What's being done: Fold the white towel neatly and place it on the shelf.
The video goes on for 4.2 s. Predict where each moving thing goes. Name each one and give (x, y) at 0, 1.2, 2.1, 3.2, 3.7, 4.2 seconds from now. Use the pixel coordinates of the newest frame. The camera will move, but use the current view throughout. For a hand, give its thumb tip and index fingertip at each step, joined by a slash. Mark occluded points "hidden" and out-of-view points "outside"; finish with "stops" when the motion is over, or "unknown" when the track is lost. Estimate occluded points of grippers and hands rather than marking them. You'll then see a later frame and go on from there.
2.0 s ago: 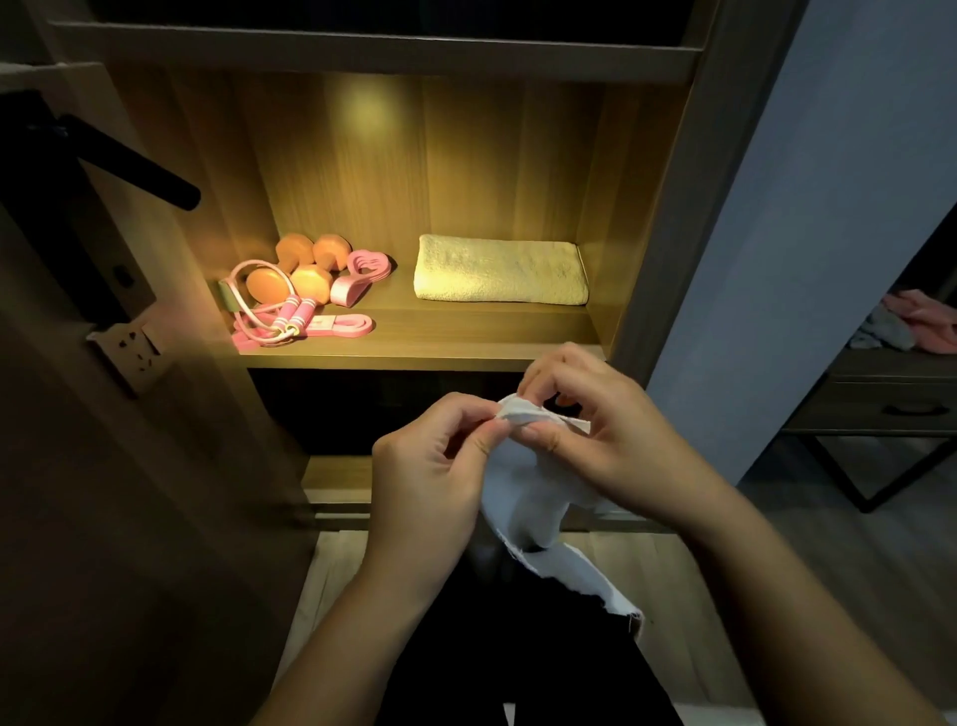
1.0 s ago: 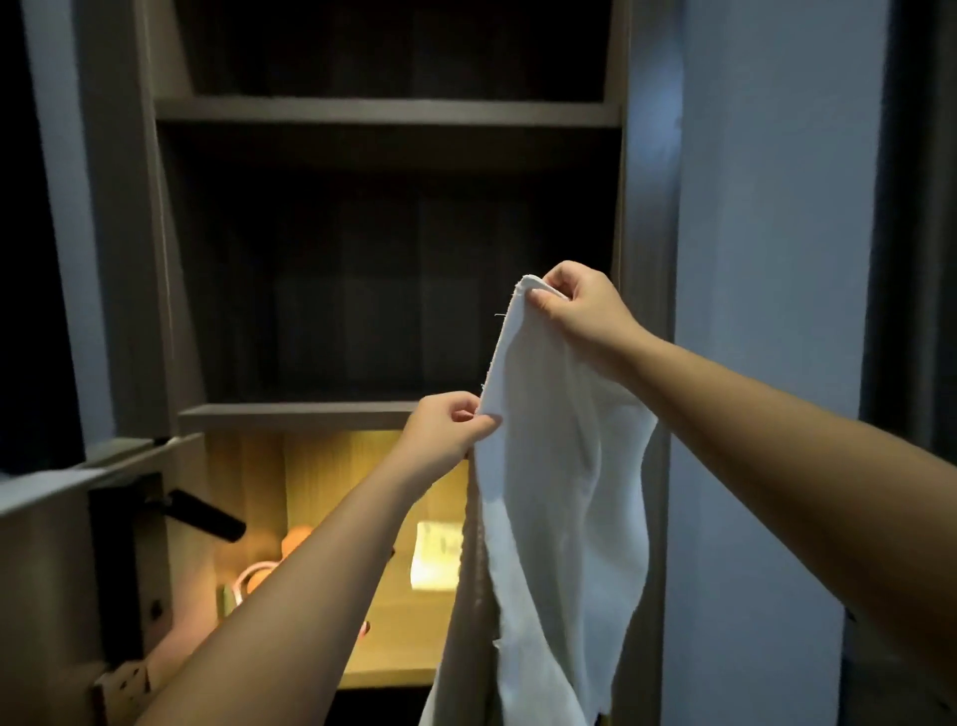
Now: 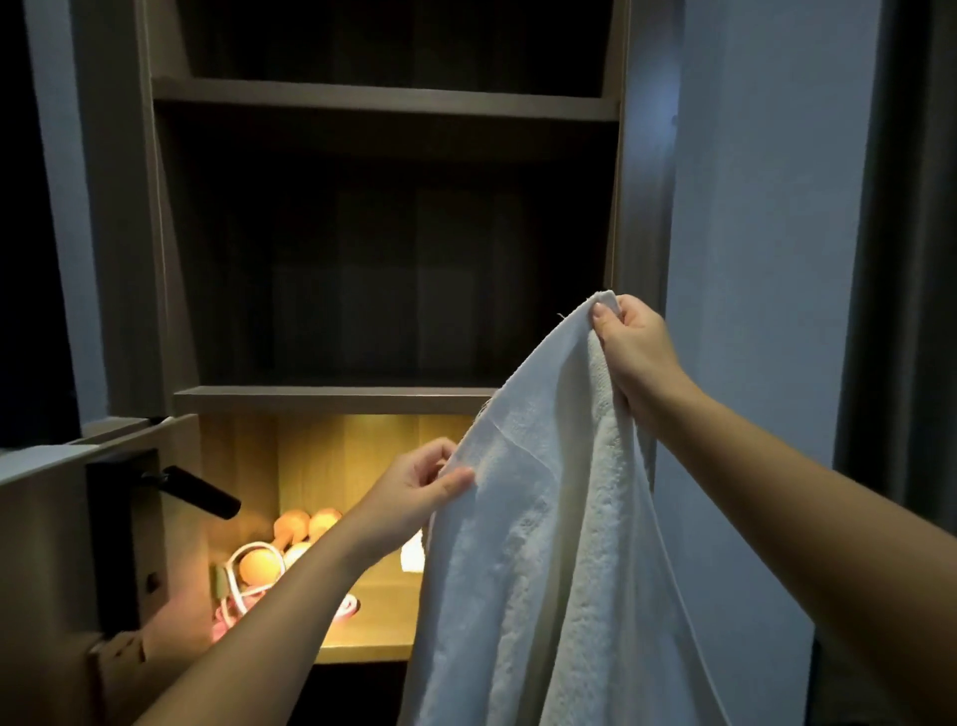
white towel: (553, 546) outside outside outside stops
left hand: (482, 470)/(481, 474) outside outside outside outside outside
right hand: (595, 297)/(580, 319) outside outside outside outside outside

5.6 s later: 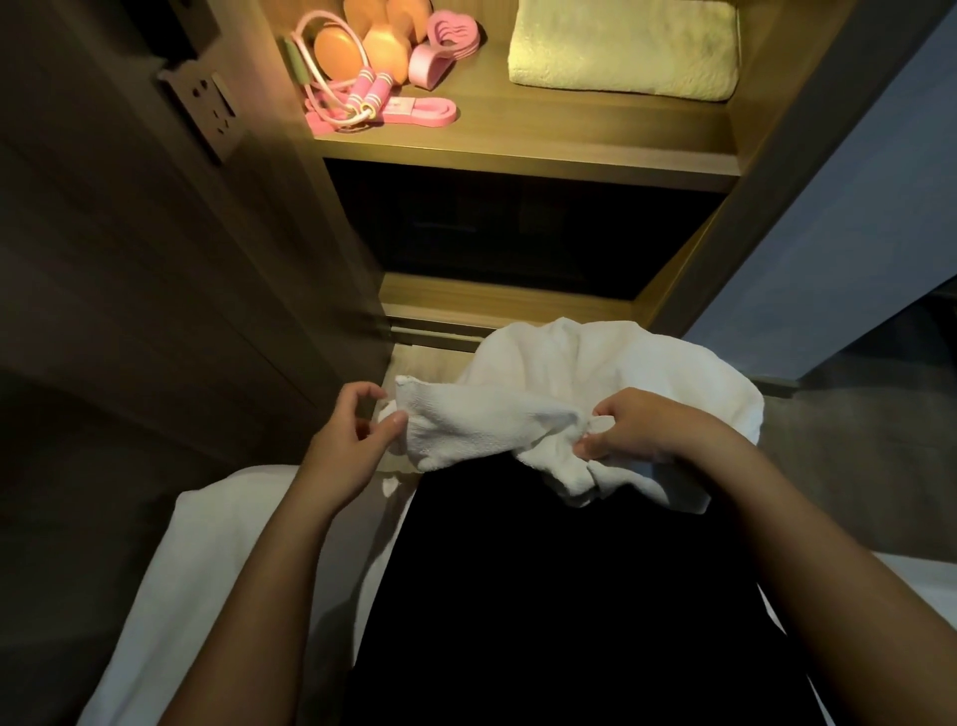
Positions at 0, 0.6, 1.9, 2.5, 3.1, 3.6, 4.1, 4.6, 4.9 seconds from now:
white towel: (576, 401) (579, 400) (593, 411) (605, 413) (607, 415) (608, 415) (615, 248) (598, 171) (592, 206)
left hand: (402, 411)/(391, 395) (427, 378)/(430, 377) (400, 378)/(409, 373) (415, 384)/(424, 380) (434, 377)/(448, 376) (435, 373)/(448, 375) outside/(305, 8) outside outside
right hand: (569, 448)/(588, 448) (571, 448)/(590, 449) (646, 441)/(643, 451) (676, 485)/(684, 482) (695, 472)/(696, 470) (693, 457)/(711, 477) outside outside outside

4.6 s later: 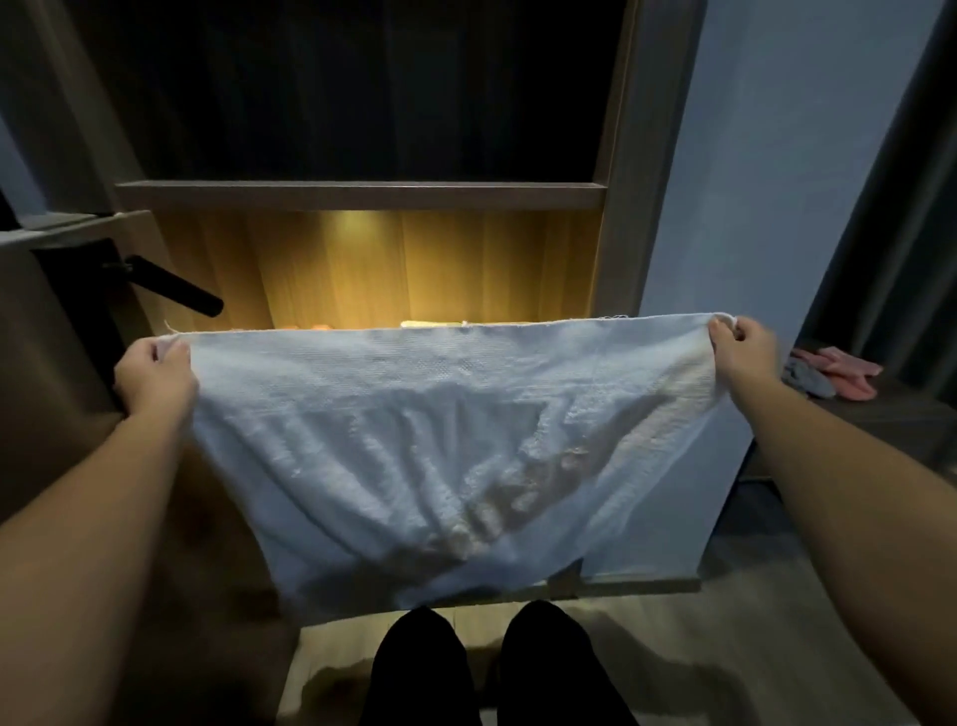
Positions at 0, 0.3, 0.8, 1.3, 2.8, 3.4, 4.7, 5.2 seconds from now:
white towel: (453, 454) (455, 476) (464, 504) (472, 514) (469, 501) (496, 516) (460, 537) (468, 532)
left hand: (177, 342)/(186, 347) (185, 353)/(196, 373) (339, 335)/(343, 347) (507, 414)/(522, 377) (419, 340)/(427, 337) (499, 392)/(503, 396) (461, 423)/(460, 421) (383, 565)/(384, 546)
right hand: (715, 322)/(725, 344) (711, 339)/(722, 362) (593, 330)/(588, 344) (493, 373)/(490, 387) (661, 668)/(666, 659) (560, 508)/(572, 455) (467, 441)/(475, 460) (473, 428)/(499, 452)

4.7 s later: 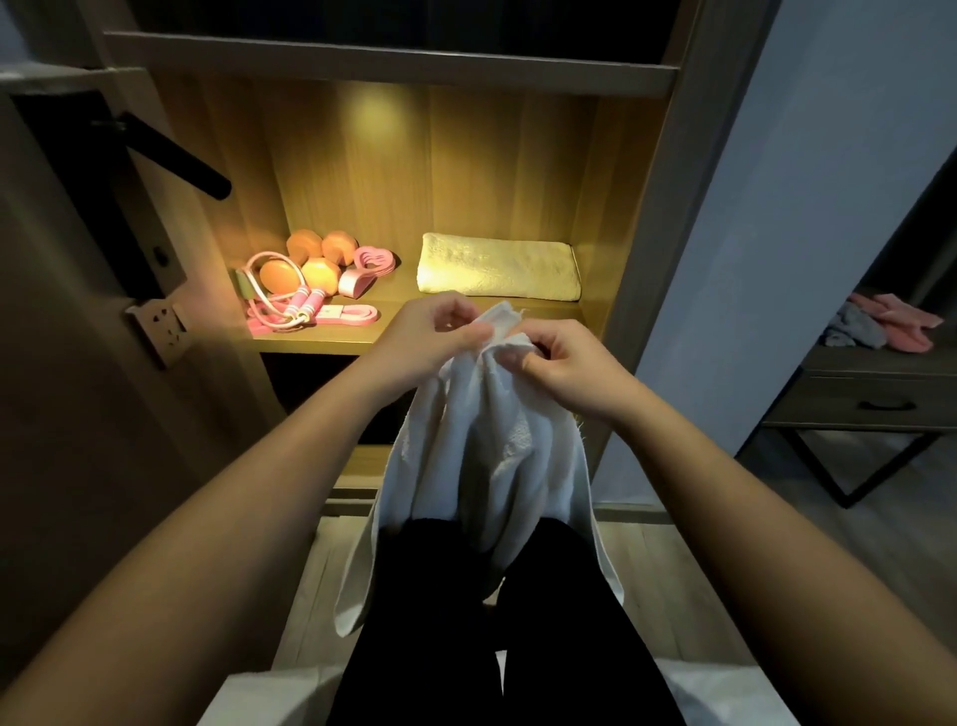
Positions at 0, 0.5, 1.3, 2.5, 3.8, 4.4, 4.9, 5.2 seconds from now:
white towel: (481, 446) (488, 444) (490, 454) (483, 411) (547, 503) (536, 532) (522, 543) (519, 549)
left hand: (489, 329)/(488, 327) (398, 470)/(400, 452) (367, 476)/(367, 470) (206, 259)/(199, 269) (513, 283)/(544, 298) (556, 419)/(528, 400) (494, 442)/(515, 442) (496, 448)/(510, 439)
right hand: (496, 348)/(502, 369) (503, 335)/(529, 364) (494, 352)/(519, 378) (767, 305)/(763, 332) (632, 284)/(584, 313) (522, 423)/(533, 426) (506, 466)/(523, 455) (503, 475)/(510, 440)

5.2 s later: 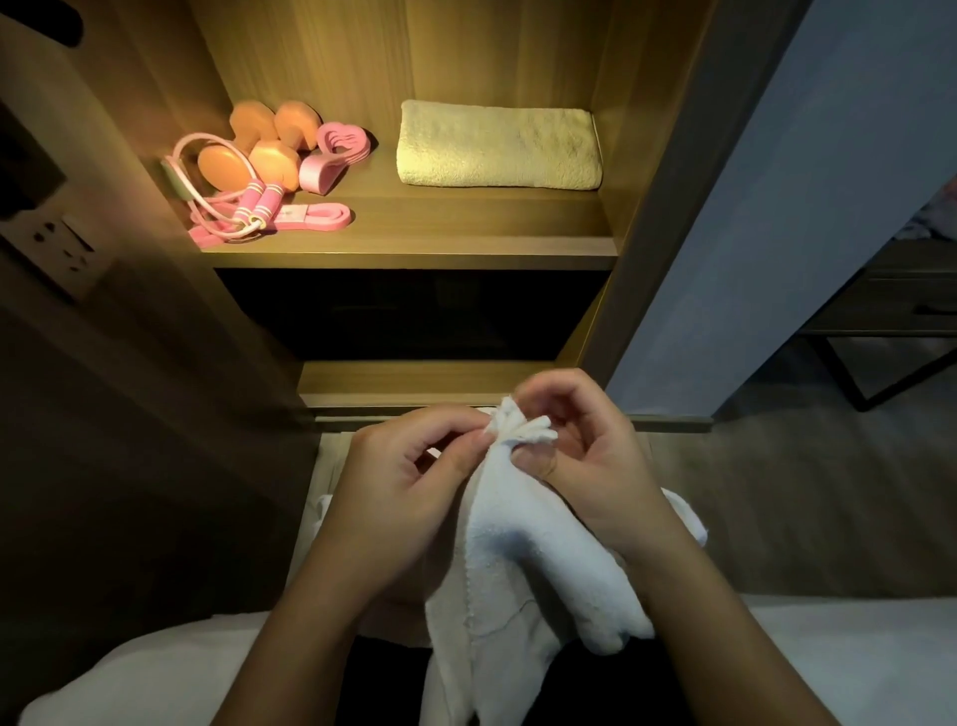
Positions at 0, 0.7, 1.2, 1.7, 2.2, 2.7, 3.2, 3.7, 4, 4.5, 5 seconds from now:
white towel: (523, 561) (528, 545) (532, 528) (531, 532) (543, 516) (547, 519) (547, 357) (586, 25) (533, 203) (521, 570) (505, 587)
left hand: (491, 432)/(511, 414) (490, 581)/(494, 558) (556, 675)/(545, 659) (452, 657)/(485, 585) (469, 641)/(477, 586) (453, 655)/(462, 561) (318, 254)/(312, 241) outside outside (390, 532)/(384, 518) (363, 565)/(364, 544)
right hand: (502, 451)/(511, 406) (566, 414)/(560, 400) (584, 411)/(581, 396) (605, 400)/(603, 399) (608, 378)/(600, 362) (619, 382)/(607, 366) (723, 107)/(732, 99) outside outside (622, 436)/(615, 449) (637, 475)/(643, 468)

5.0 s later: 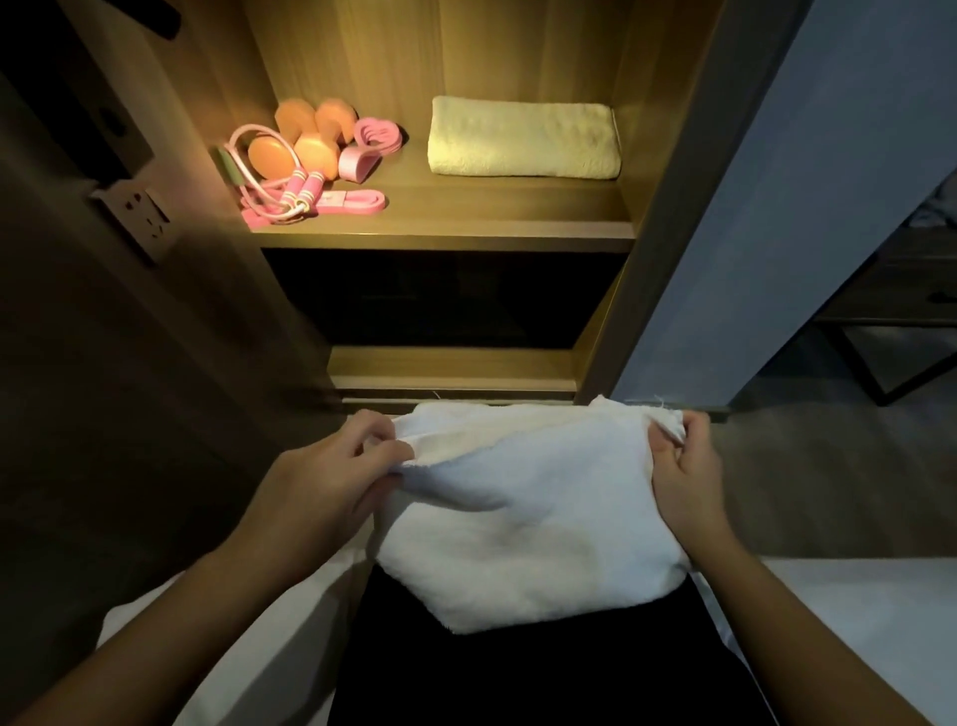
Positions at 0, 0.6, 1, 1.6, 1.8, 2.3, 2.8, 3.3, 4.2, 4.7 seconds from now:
white towel: (531, 512) (536, 512) (540, 507) (540, 197) (548, 136) (582, 178) (622, 213) (620, 224) (686, 204) (718, 207)
left hand: (409, 481)/(409, 463) (412, 498)/(413, 483) (421, 471)/(421, 477) outside outside outside (386, 195)/(408, 185) (379, 172)/(360, 149) (416, 222)/(445, 159) (566, 104)/(579, 88)
right hand: (652, 423)/(658, 418) (661, 431)/(670, 426) (662, 427)/(671, 421) outside outside outside outside outside outside outside

